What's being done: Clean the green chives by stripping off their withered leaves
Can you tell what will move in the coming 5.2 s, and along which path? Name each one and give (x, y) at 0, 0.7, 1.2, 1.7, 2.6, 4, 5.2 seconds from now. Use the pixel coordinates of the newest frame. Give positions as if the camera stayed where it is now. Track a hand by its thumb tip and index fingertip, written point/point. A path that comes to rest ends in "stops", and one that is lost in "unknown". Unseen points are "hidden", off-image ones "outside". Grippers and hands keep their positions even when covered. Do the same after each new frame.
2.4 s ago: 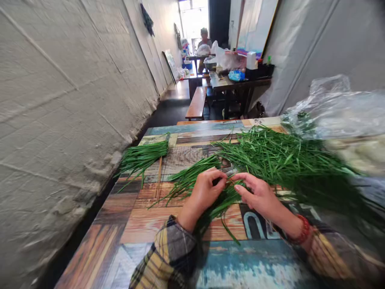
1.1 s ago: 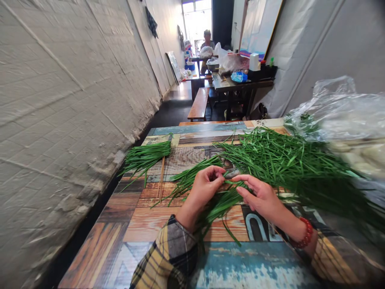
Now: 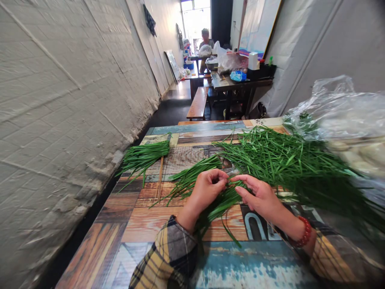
left hand: (230, 181)/(229, 181) (228, 182)/(229, 183) (233, 184)/(236, 187) (229, 177)/(228, 188) (233, 181)/(234, 198) (205, 174)/(207, 175) (223, 175)/(224, 181)
right hand: (236, 188)/(231, 181) (237, 187)/(233, 172) (237, 185)/(234, 176) (237, 189)/(233, 174) (237, 190)/(235, 199) (235, 187)/(234, 192) (236, 187)/(234, 188)

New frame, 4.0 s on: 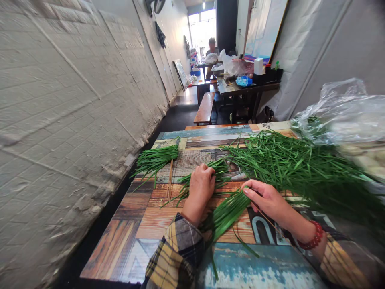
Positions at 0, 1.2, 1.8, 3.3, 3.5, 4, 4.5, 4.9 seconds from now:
left hand: (213, 176)/(215, 177) (230, 178)/(231, 183) (233, 182)/(235, 185) (235, 183)/(236, 186) stops
right hand: (242, 189)/(241, 195) (243, 189)/(241, 191) (244, 189)/(239, 187) (245, 191)/(235, 183) (244, 190)/(235, 183) (245, 190)/(235, 183) (245, 190)/(237, 184) (245, 190)/(241, 170)

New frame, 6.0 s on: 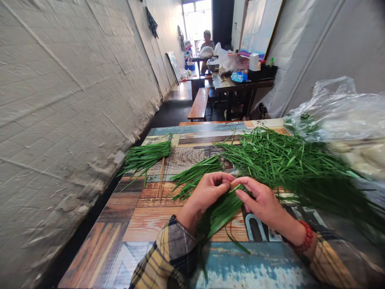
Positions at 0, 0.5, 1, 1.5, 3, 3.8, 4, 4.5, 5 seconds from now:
left hand: (236, 185)/(236, 182) (235, 182)/(232, 181) (234, 180)/(231, 182) (231, 180)/(230, 180) (227, 182)/(233, 183) (214, 178)/(217, 180) (214, 180)/(217, 182) (213, 174)/(216, 177) (215, 184)/(216, 187)
right hand: (237, 191)/(231, 187) (237, 190)/(231, 182) (240, 187)/(233, 182) (240, 187)/(233, 182) (240, 187)/(236, 168) (238, 190)/(232, 185) stops

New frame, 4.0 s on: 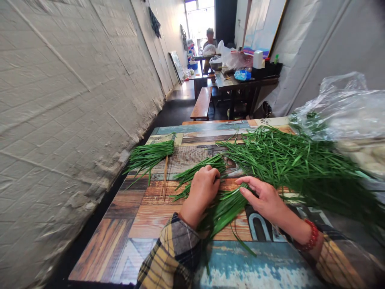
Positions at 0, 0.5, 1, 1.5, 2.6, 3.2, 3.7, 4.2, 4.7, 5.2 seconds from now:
left hand: (217, 179)/(219, 181) (216, 173)/(219, 175) (218, 183)/(219, 186) (225, 172)/(224, 175) (233, 178)/(233, 179) (233, 178)/(233, 179) (232, 180)/(232, 179) (233, 179)/(232, 180) (231, 181)/(232, 183) (231, 180)/(236, 182)
right hand: (240, 188)/(235, 184) (240, 188)/(235, 184) (241, 189)/(235, 184) (242, 187)/(236, 183) (242, 186)/(233, 180) (242, 187)/(233, 180) (244, 186)/(236, 170) stops

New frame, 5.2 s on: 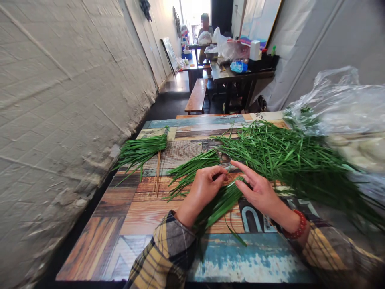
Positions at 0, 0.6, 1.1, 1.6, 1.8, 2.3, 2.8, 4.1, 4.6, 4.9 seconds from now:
left hand: (225, 175)/(230, 178) (207, 166)/(210, 166) (206, 169)/(210, 171) (212, 171)/(214, 175) (215, 170)/(217, 172) (222, 169)/(226, 173) (223, 171)/(226, 170) (224, 176)/(221, 188) (230, 183)/(235, 191) (205, 162)/(210, 163)
right hand: (237, 182)/(231, 163) (236, 183)/(230, 175) (234, 183)/(229, 175) (234, 183)/(228, 174) (235, 183)/(229, 174) (235, 182)/(228, 175) (234, 183)/(227, 175) (235, 183)/(228, 174) (234, 184)/(229, 174) (234, 183)/(230, 178)

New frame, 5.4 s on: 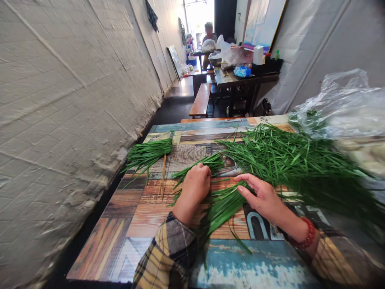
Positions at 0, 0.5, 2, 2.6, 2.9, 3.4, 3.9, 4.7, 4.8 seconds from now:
left hand: (207, 174)/(211, 179) (223, 174)/(224, 175) (224, 180)/(228, 180) (226, 177)/(229, 181) (220, 181)/(223, 182) (219, 176)/(222, 179) (230, 180)/(229, 181) (231, 186)/(232, 185) (228, 183)/(230, 183)

